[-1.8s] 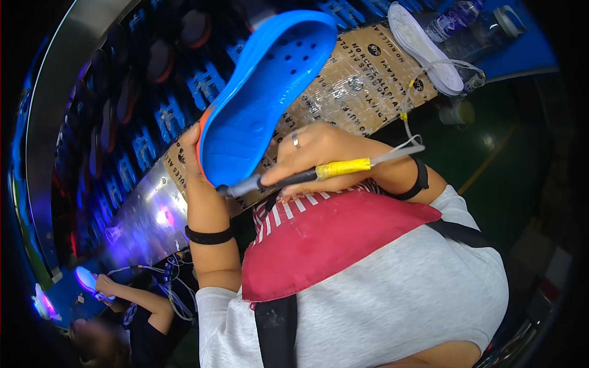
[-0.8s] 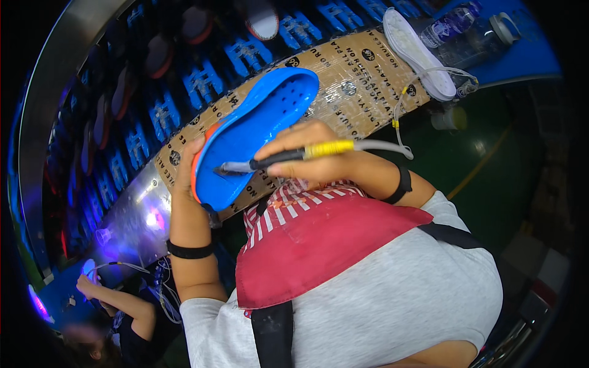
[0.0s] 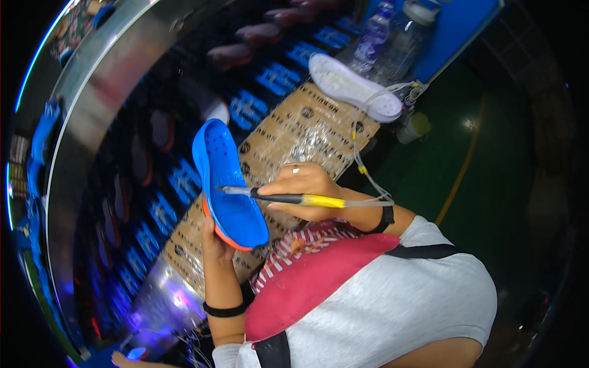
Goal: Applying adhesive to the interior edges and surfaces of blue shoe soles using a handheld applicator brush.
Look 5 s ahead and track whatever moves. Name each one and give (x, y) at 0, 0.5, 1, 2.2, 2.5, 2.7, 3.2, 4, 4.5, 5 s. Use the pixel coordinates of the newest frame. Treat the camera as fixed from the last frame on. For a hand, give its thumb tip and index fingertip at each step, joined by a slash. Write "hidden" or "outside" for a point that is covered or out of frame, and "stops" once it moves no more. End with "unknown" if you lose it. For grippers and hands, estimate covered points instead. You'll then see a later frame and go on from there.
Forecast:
applicator brush with yellow-taped handle: (281, 197) (369, 141) (357, 139) (329, 148) (329, 151) (334, 147) (239, 190) (244, 248) (255, 248) (257, 263)
blue shoe sole with orange trim: (226, 187) outside outside outside outside outside hidden hidden hidden hidden
blue shoe sole with orange trim: hidden (42, 119) (42, 119) (41, 152) (47, 146) (92, 155) (218, 194) (182, 204) (153, 211) (229, 199)
left hand: (202, 217)/(220, 191) outside outside unknown
right hand: (274, 210)/(264, 197) (359, 147)/(359, 128) (348, 145)/(344, 130) (323, 156)/(315, 141) (322, 160)/(313, 143) (325, 153)/(316, 141) (227, 193)/(215, 175) (238, 253)/(220, 243) (253, 270)/(234, 259) (254, 267)/(240, 268)

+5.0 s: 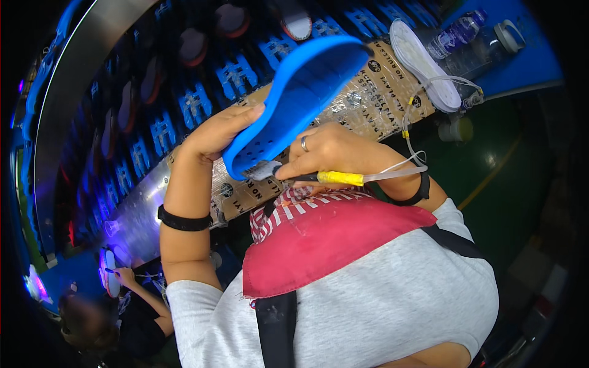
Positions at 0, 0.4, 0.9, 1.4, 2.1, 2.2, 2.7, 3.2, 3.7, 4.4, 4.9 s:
applicator brush with yellow-taped handle: (304, 176) (311, 179) (316, 157) (330, 130) (265, 136) (254, 152) (266, 179) (287, 162) (289, 179) (289, 190) (294, 190)
blue shoe sole with orange trim: (293, 103) (286, 131) (268, 132) (242, 128) (254, 122) (251, 114) (221, 108) (192, 104) (203, 89) (274, 122) (260, 139)
left hand: (258, 101)/(277, 112) (266, 121)/(269, 132) (244, 125)/(252, 141) (190, 144)/(233, 118) (227, 144)/(255, 122) (227, 143)/(253, 127) (202, 145)/(238, 105) (179, 145)/(212, 97) (170, 141)/(215, 92) (221, 109)/(251, 111) (216, 122)/(240, 128)
right hand: (298, 179)/(284, 175) (310, 182)/(290, 183) (310, 165)/(296, 158) (322, 145)/(311, 126) (266, 140)/(260, 121) (258, 157)/(247, 138) (259, 192)/(245, 175) (279, 177)/(267, 158) (284, 195)/(267, 181) (283, 196)/(266, 192) (293, 193)/(275, 195)

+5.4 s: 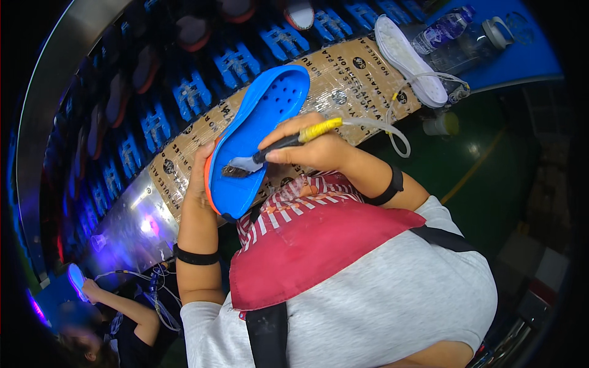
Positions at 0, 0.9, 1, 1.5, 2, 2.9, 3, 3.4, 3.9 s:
applicator brush with yellow-taped handle: (283, 144) (430, 96) (429, 96) (411, 98) (402, 102) (392, 99) (388, 98) (401, 96) (309, 153)
blue shoe sole with orange trim: (254, 136) outside hidden hidden hidden hidden hidden hidden hidden
blue shoe sole with orange trim: hidden hidden hidden hidden hidden hidden hidden (204, 60) (240, 101)
right hand: (271, 162)/(263, 150) (418, 98)/(423, 80) (417, 99)/(421, 80) (401, 100)/(400, 85) (394, 105)/(391, 88) (385, 101)/(377, 85) (381, 102)/(373, 86) (392, 95)/(382, 75) (288, 151)/(275, 127)

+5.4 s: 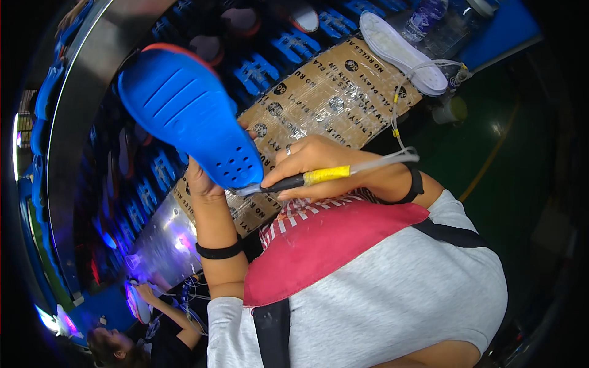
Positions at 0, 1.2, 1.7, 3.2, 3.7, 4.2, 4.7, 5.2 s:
applicator brush with yellow-taped handle: (289, 182) (296, 178) (311, 158) (252, 197) (267, 193) (273, 181) (280, 199) (279, 214)
blue shoe sole with orange trim: (191, 118) (262, 155) (217, 131) (221, 128) (196, 137) (182, 135) (194, 127) (261, 146)
left hand: (185, 147)/(222, 115) (248, 146)/(255, 155) (210, 148)/(223, 135) (211, 168)/(240, 136) (185, 173)/(213, 128) (174, 179)/(197, 131) (167, 181)/(206, 131) (206, 152)/(235, 140)
right hand: (287, 201)/(269, 188) (300, 194)/(281, 189) (307, 172)/(293, 160) (250, 192)/(234, 184) (265, 211)/(245, 202) (264, 196)/(246, 178) (275, 216)/(253, 206) (275, 223)/(258, 220)

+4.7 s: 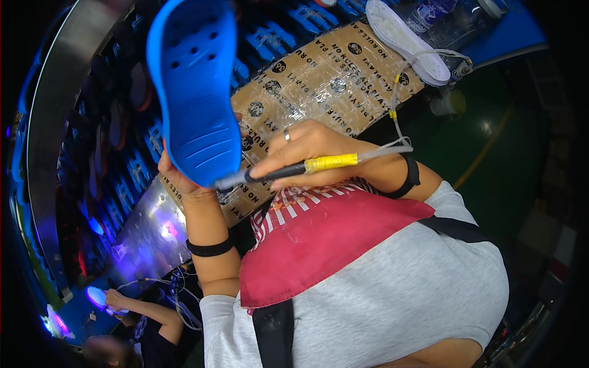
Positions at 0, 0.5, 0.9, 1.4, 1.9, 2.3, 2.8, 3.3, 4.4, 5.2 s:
applicator brush with yellow-taped handle: (285, 171) (282, 188) (292, 193) (283, 165) (318, 92) (401, 79) (424, 85) (403, 88) (393, 91) (387, 87)
blue shoe sole with orange trim: (196, 92) (264, 118) (254, 137) (246, 137) (249, 120) (258, 47) hidden hidden hidden hidden
left hand: (161, 150)/(207, 100) (205, 122)/(236, 112) (202, 126)/(228, 126) (203, 143)/(231, 130) (205, 136)/(245, 112) (212, 106)/(256, 60) unknown
right hand: (278, 190)/(256, 177) (277, 198)/(259, 195) (289, 192)/(271, 196) (275, 183)/(263, 170) (305, 100)/(302, 83) (383, 86)/(387, 63) (415, 88)/(415, 71) (393, 92)/(390, 74) (383, 99)/(376, 81) (379, 92)/(367, 73)

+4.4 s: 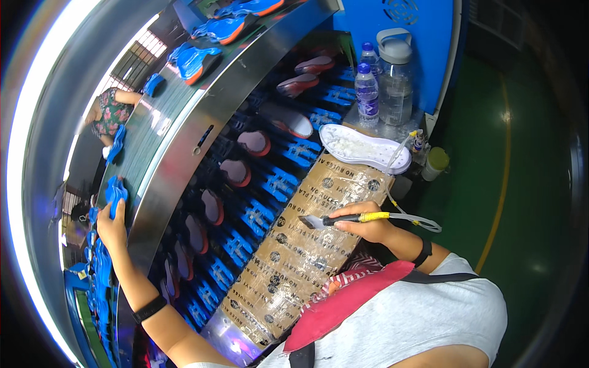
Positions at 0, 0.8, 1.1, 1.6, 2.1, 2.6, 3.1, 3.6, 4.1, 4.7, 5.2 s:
applicator brush with yellow-taped handle: (344, 219) (335, 223) (302, 243) (272, 289) (273, 300) (283, 304) (288, 307) (292, 304) (299, 290) (292, 269) (258, 292)
blue shoe sole with orange trim: (116, 195) (169, 249) (233, 254) (247, 263) (229, 269) (211, 273) (265, 265) (272, 279) (266, 275) (262, 284) (260, 276)
left hand: (119, 202)/(109, 202) (171, 271)/(184, 231) (228, 268)/(252, 246) (252, 276)/(269, 261) (232, 281)/(248, 260) (214, 288)/(234, 264) (248, 269)/(263, 262) (258, 278)/(271, 278) (249, 277)/(265, 273) (250, 300)/(268, 280) (249, 296)/(261, 274)
right hand: (339, 229)/(332, 218) (329, 229)/(322, 218) (296, 250)/(286, 239) (268, 301)/(253, 295) (270, 304)/(257, 299) (284, 318)/(271, 313) (288, 312)/(276, 313) (295, 311)/(280, 312) (301, 296)/(288, 296) (289, 277)/(280, 269) (261, 291)/(251, 285)

